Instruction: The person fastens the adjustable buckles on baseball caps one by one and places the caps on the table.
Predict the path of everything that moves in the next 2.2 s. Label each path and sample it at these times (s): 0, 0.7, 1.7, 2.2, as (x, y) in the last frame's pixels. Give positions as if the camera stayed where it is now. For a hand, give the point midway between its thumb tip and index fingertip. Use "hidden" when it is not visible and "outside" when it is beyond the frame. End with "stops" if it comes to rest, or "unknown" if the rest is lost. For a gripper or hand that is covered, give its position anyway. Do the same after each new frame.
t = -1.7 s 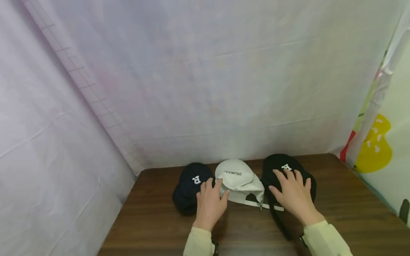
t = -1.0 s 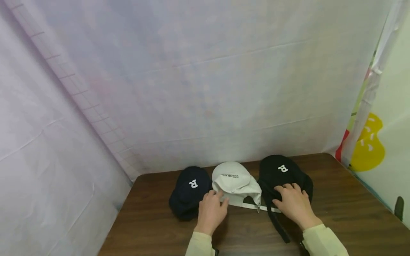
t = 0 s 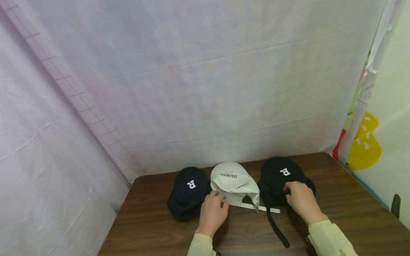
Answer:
black baseball cap with white R logo: (286, 181) (281, 182) (284, 173) (281, 171)
right hand: (284, 193) (284, 172) (284, 155) (280, 150)

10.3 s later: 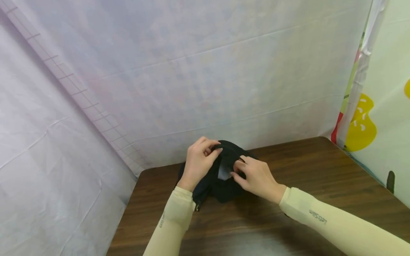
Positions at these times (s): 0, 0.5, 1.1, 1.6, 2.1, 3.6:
black baseball cap with white R logo: (224, 171) (224, 172) (228, 173) (230, 175) (231, 175) (233, 178)
left hand: (219, 147) (218, 147) (217, 146) (217, 149) (222, 162) (213, 156)
right hand: (233, 173) (234, 171) (239, 159) (244, 153) (246, 151) (250, 150)

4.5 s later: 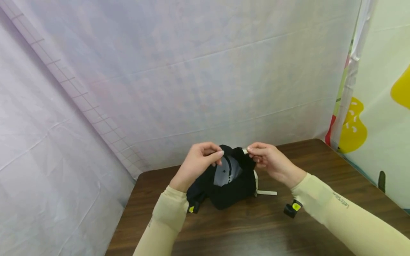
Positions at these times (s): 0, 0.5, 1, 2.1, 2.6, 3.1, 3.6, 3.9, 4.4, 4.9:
left hand: (222, 153) (225, 155) (226, 155) (231, 159) (230, 160) (230, 161) stops
right hand: (246, 150) (243, 153) (241, 153) (238, 158) (236, 159) (236, 161) (235, 162) (236, 161) (235, 161) (234, 164)

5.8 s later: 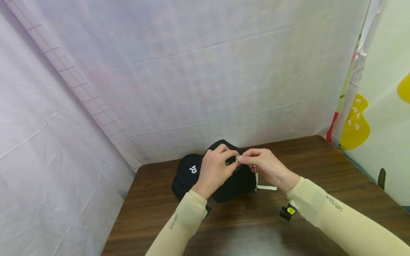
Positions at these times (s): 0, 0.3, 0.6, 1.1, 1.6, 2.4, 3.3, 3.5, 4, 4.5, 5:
right hand: (238, 159) (239, 159) (240, 159) (240, 159) (240, 159) (239, 158) (242, 156) (243, 156) stops

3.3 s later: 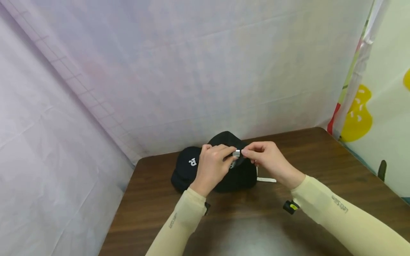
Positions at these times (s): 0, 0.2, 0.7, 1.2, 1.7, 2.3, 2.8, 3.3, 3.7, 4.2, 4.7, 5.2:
right hand: (241, 152) (241, 152) (242, 151) (241, 151) (244, 150) (244, 150) (244, 150) (247, 151) stops

